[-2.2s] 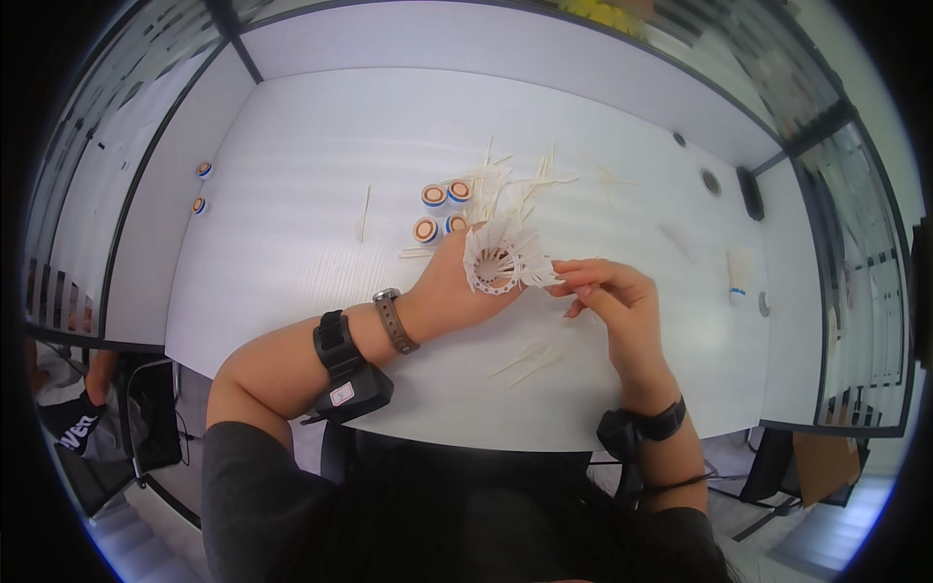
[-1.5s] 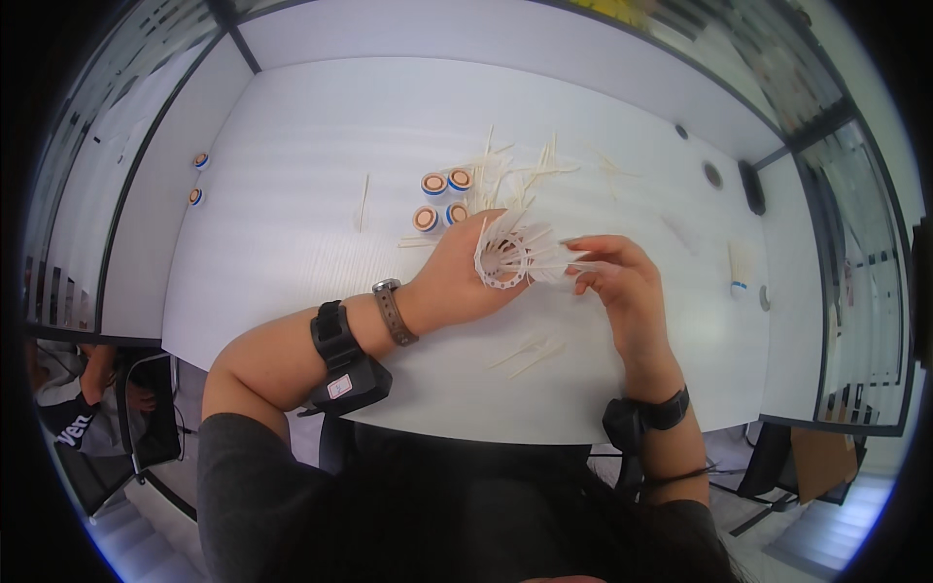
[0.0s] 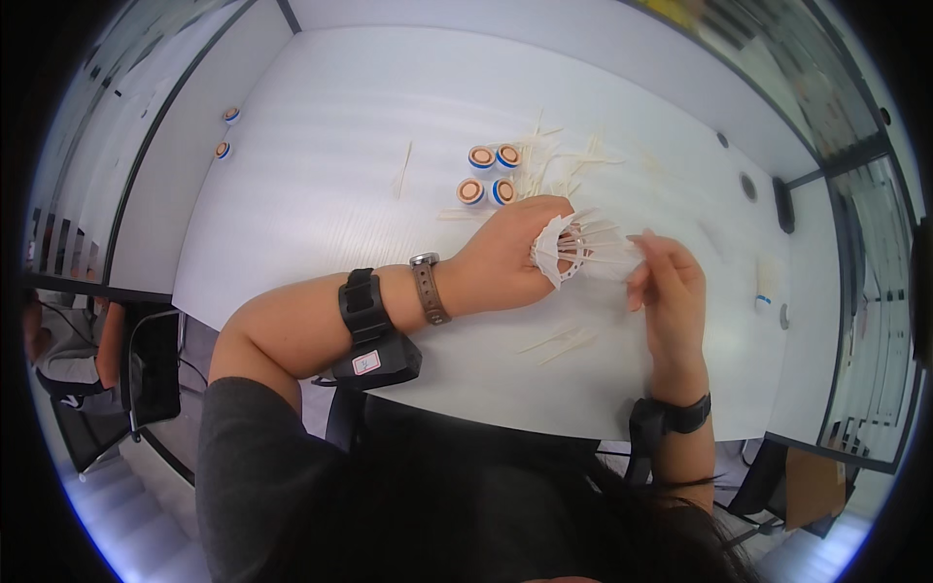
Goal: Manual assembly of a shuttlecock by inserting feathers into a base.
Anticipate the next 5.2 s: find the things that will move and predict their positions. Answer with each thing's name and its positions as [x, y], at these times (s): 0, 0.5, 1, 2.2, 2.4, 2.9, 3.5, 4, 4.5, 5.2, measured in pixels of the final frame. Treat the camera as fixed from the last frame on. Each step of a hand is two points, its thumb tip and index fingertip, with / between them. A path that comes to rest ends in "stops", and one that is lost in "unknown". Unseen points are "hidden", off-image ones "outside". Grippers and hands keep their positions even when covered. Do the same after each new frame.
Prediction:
partly assembled white shuttlecock: [569, 248] [564, 240] [562, 236] [568, 229] [571, 240] [575, 249] stops
white feather: [614, 243] [611, 238] [630, 247] [652, 255] [658, 263] [631, 254] [633, 254] [642, 257] [640, 270] [641, 275]
left hand: [567, 261]/[563, 246] [570, 258]/[566, 240] [584, 267]/[575, 242] [591, 269]/[587, 222] [585, 263]/[585, 220] [585, 271]/[589, 246] [587, 277]/[587, 253] [583, 270]/[589, 250] [568, 271]/[587, 243] [566, 271]/[580, 246]
right hand: [652, 235]/[630, 243] [645, 240]/[622, 240] [648, 242]/[634, 244] [642, 253]/[635, 251] [650, 259]/[640, 259] [631, 255]/[619, 265] [636, 251]/[619, 245] [630, 254]/[623, 257] [625, 271]/[626, 271] [628, 270]/[640, 277]

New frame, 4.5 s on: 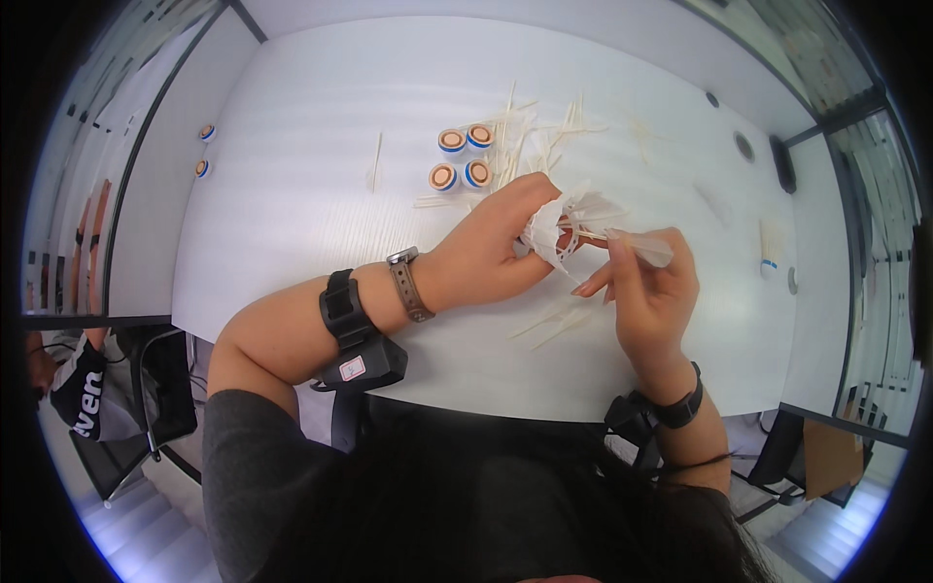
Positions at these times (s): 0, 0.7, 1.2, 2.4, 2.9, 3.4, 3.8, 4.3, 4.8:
partly assembled white shuttlecock: [561, 229] [560, 231] [563, 235] [562, 239] [559, 262] [560, 255] [562, 255] [557, 254] [565, 247]
white feather: [630, 243] [630, 249] [624, 253] [606, 244] [602, 259] [599, 253] [601, 247] stops
left hand: [553, 250]/[571, 218] [551, 250]/[564, 222] [565, 254]/[571, 225] [577, 272]/[561, 247] [569, 281]/[559, 249] [572, 273]/[565, 243] [565, 272]/[564, 244] [569, 274]/[568, 239] [572, 277]/[573, 240]
right hand: [613, 245]/[615, 245] [616, 244]/[630, 250] [606, 249]/[612, 250] [623, 242]/[628, 269] [608, 266]/[622, 282] [606, 262]/[620, 277] [601, 259]/[615, 273] [600, 262]/[619, 279] [614, 248]/[619, 253]

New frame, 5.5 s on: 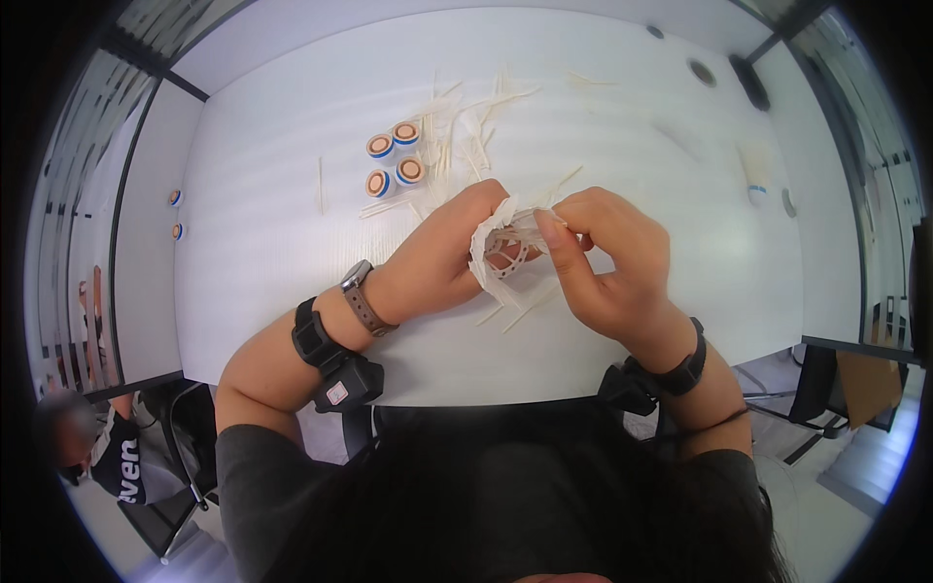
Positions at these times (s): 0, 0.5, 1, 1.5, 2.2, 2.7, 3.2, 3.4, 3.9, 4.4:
partly assembled white shuttlecock: [503, 242] [498, 236] [504, 230] [500, 235] [498, 232] [494, 233] [496, 233] [496, 234] [498, 231] [498, 181]
left hand: [518, 258]/[514, 224] [508, 248]/[504, 215] [512, 248]/[506, 214] [504, 245]/[504, 220] [501, 244]/[500, 218] [499, 245]/[498, 219] [504, 249]/[498, 217] [503, 254]/[496, 220] [512, 253]/[503, 208] [519, 234]/[481, 145]

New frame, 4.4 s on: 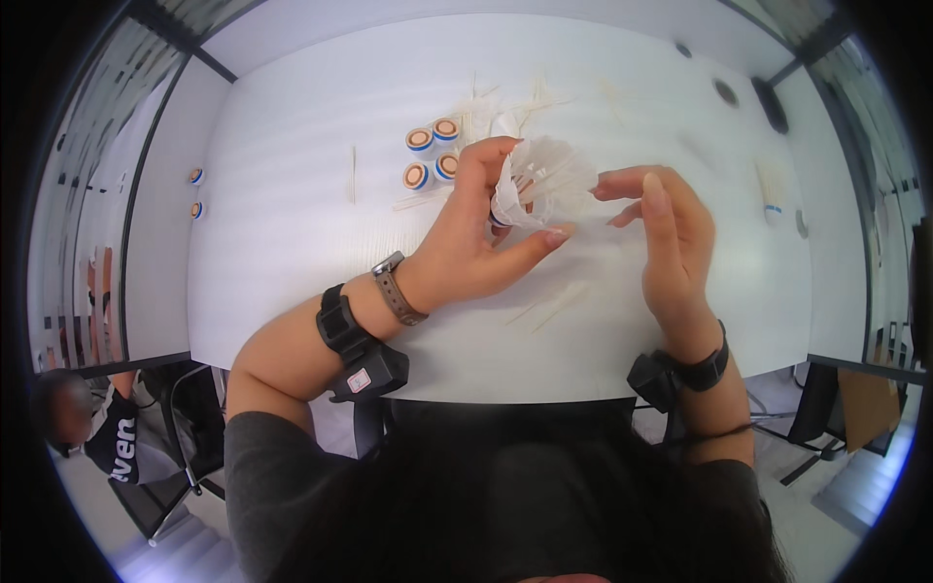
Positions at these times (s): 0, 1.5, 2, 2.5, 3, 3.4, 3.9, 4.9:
partly assembled white shuttlecock: [536, 185] [583, 267] [607, 352] [571, 277] [514, 213] [500, 185] [507, 185] [501, 189]
white feather: hidden hidden hidden [561, 171] [580, 170] [576, 190] [564, 209] [563, 212]
left hand: [553, 238]/[522, 149] [560, 322]/[599, 262] [567, 358]/[631, 310] [561, 305]/[595, 219] [561, 227]/[533, 166] [552, 210]/[544, 182] stops
right hand: [647, 182]/[612, 186] [564, 247]/[546, 192] [550, 249]/[536, 201] [601, 209]/[587, 170] [626, 191]/[613, 178] [597, 212]/[588, 198] [576, 238]/[575, 224] [578, 235]/[585, 236]

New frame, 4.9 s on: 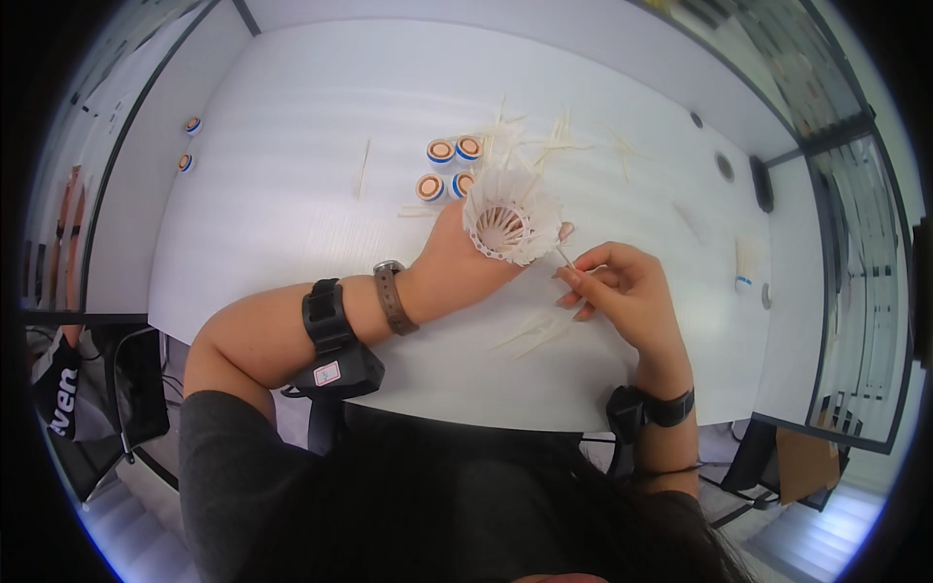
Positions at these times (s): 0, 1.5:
partly assembled white shuttlecock: [509, 217] [529, 246]
white feather: [558, 249] [583, 242]
left hand: [555, 243]/[547, 223] [565, 280]/[561, 252]

